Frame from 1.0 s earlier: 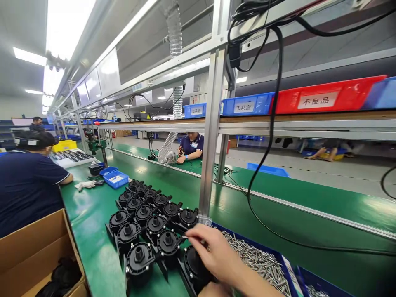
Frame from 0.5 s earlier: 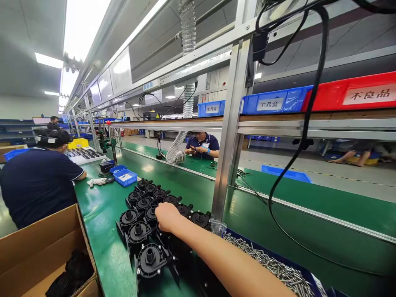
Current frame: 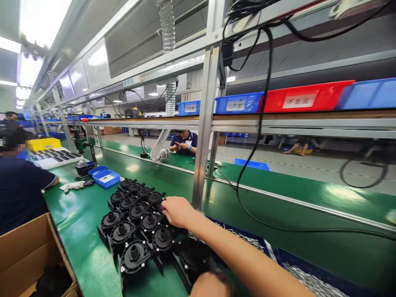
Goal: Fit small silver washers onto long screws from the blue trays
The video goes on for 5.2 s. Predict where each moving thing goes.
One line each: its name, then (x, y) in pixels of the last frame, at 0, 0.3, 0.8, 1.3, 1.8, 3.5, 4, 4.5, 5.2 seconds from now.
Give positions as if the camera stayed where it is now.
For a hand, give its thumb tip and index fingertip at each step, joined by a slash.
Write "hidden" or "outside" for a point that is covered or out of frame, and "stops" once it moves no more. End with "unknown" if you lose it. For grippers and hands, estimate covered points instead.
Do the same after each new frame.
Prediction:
long silver screw: hidden hidden (241, 239) outside outside hidden hidden hidden hidden
long silver screw: hidden hidden hidden hidden hidden hidden (217, 253) outside outside
left hand: outside/(237, 296) (228, 291)/(234, 295) (242, 290)/(234, 294) (248, 290)/outside (255, 295)/outside unknown
right hand: (164, 213)/(166, 211) (231, 252)/(225, 239) (240, 239)/(235, 238) outside/(254, 295) outside/(246, 294) (163, 212)/(167, 211) (216, 251)/(210, 251) outside/(246, 294) outside/(246, 294)

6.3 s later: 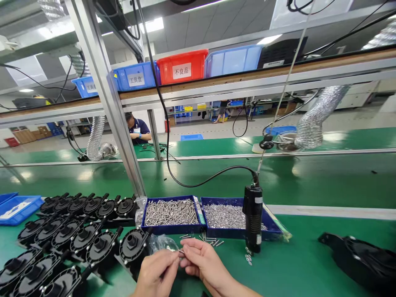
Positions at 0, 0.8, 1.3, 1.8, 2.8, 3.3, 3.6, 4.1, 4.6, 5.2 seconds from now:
long silver screw: hidden hidden hidden hidden (186, 265) (177, 263) (180, 251) stops
right hand: (183, 245)/(181, 244) (119, 201)/(115, 194) (109, 205)/(109, 200) (136, 203)/(137, 201) (182, 271)/(181, 268) (183, 269)/(177, 272) (183, 251)/(179, 247) (181, 259)/(179, 266) (180, 259)/(179, 265) (179, 260)/(184, 265)

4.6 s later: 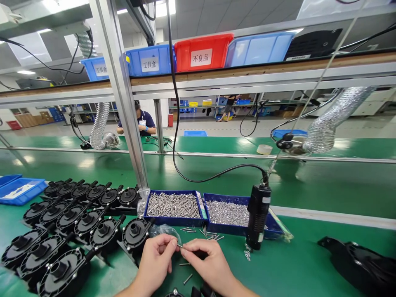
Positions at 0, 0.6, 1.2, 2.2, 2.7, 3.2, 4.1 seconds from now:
long silver screw: (181, 246) (182, 245) (165, 217) hidden hidden hidden hidden
long silver screw: (184, 264) (184, 264) (184, 264) (184, 264) (184, 264) (181, 265) (180, 237)
left hand: (178, 238)/(179, 247) (178, 248)/(183, 248) (181, 240)/(179, 246) (177, 239)/(177, 242) stops
right hand: (182, 249)/(180, 255) (181, 250)/(185, 255) (164, 216)/(162, 216) (116, 189)/(114, 186) (202, 283)/(190, 288) (186, 280)/(191, 276) (182, 237)/(183, 242)

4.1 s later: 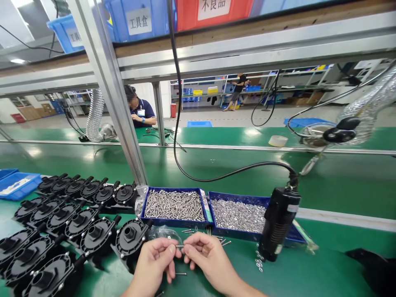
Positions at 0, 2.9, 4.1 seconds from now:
right hand: (183, 247)/(184, 249) (138, 209)/(138, 211) (177, 253)/(180, 247)

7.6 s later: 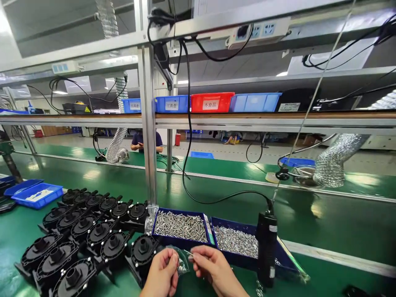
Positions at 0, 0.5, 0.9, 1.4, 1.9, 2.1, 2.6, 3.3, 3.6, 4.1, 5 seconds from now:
long silver screw: (190, 257) (188, 270) (185, 274) (188, 270) (187, 266) (188, 266) (187, 264) (186, 268) (187, 270) (190, 263) hidden
small silver washers: (176, 257) (181, 261) (181, 263) (185, 266) (183, 263) (183, 262) (184, 262) (184, 265) (184, 266) (188, 261) hidden
left hand: (177, 253)/(177, 264) (182, 255)/(180, 270) (183, 255)/(180, 268) (184, 264)/(184, 277) (184, 256)/(182, 271) (185, 256)/(183, 270) (187, 259)/(185, 266) (187, 260)/(185, 264) (186, 263)/(186, 264) (178, 270)/(190, 265) (186, 260)/(184, 249)
right hand: (192, 252)/(188, 254) (190, 268)/(187, 270) (185, 271)/(185, 273) (185, 274)/(188, 269) (190, 265)/(187, 265) (192, 264)/(187, 258) (189, 271)/(184, 264) (189, 273)/(185, 266) (190, 270)/(189, 263) (190, 266)/(186, 260) (120, 236)/(111, 243)

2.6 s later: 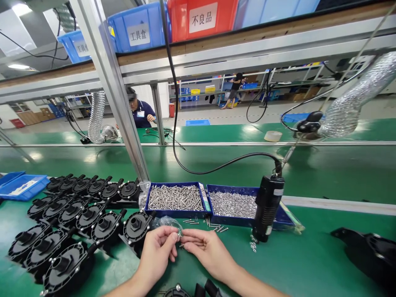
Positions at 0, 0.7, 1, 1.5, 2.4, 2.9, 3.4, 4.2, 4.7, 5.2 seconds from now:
left hand: (180, 232)/(180, 235) (181, 233)/(181, 233) (180, 234)/(181, 233) (172, 242)/(183, 238) (180, 231)/(178, 220) unknown
right hand: (183, 242)/(179, 234) (184, 242)/(179, 236) (184, 240)/(183, 233) (183, 239)/(181, 230) (104, 222)/(95, 231) (66, 224)/(67, 222) (81, 215)/(85, 215) (199, 285)/(188, 285) outside/(158, 275) (182, 283)/(178, 270)

